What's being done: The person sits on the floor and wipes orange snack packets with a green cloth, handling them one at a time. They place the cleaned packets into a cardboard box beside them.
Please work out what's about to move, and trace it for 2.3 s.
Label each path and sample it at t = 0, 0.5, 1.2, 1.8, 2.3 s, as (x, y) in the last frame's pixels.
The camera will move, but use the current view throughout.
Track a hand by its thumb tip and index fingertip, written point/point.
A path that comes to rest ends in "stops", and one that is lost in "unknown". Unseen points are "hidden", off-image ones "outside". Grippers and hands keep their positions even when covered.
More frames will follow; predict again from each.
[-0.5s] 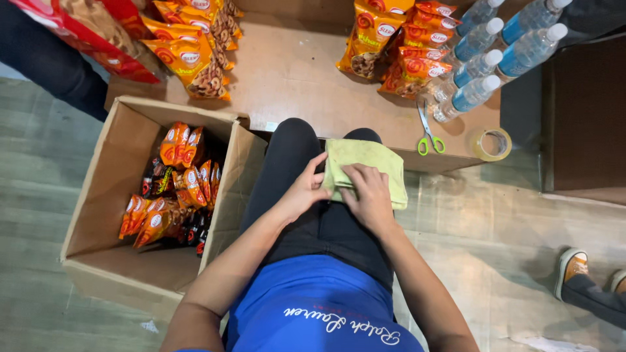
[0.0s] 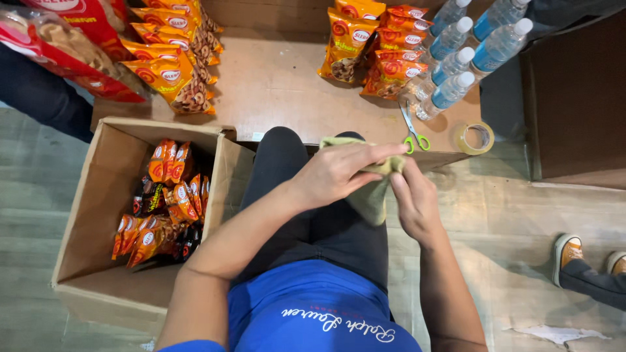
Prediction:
light green cloth: (370, 181) (368, 190) (381, 143) (363, 184) (347, 167)
left hand: (392, 183)/(411, 153) (357, 200)/(361, 159) (367, 134)/(384, 118) (353, 215)/(347, 190) (342, 170)/(334, 149)
right hand: (398, 180)/(387, 167) (400, 181)/(400, 162) (411, 140)/(420, 124) (395, 202)/(398, 188) (361, 190)/(352, 164)

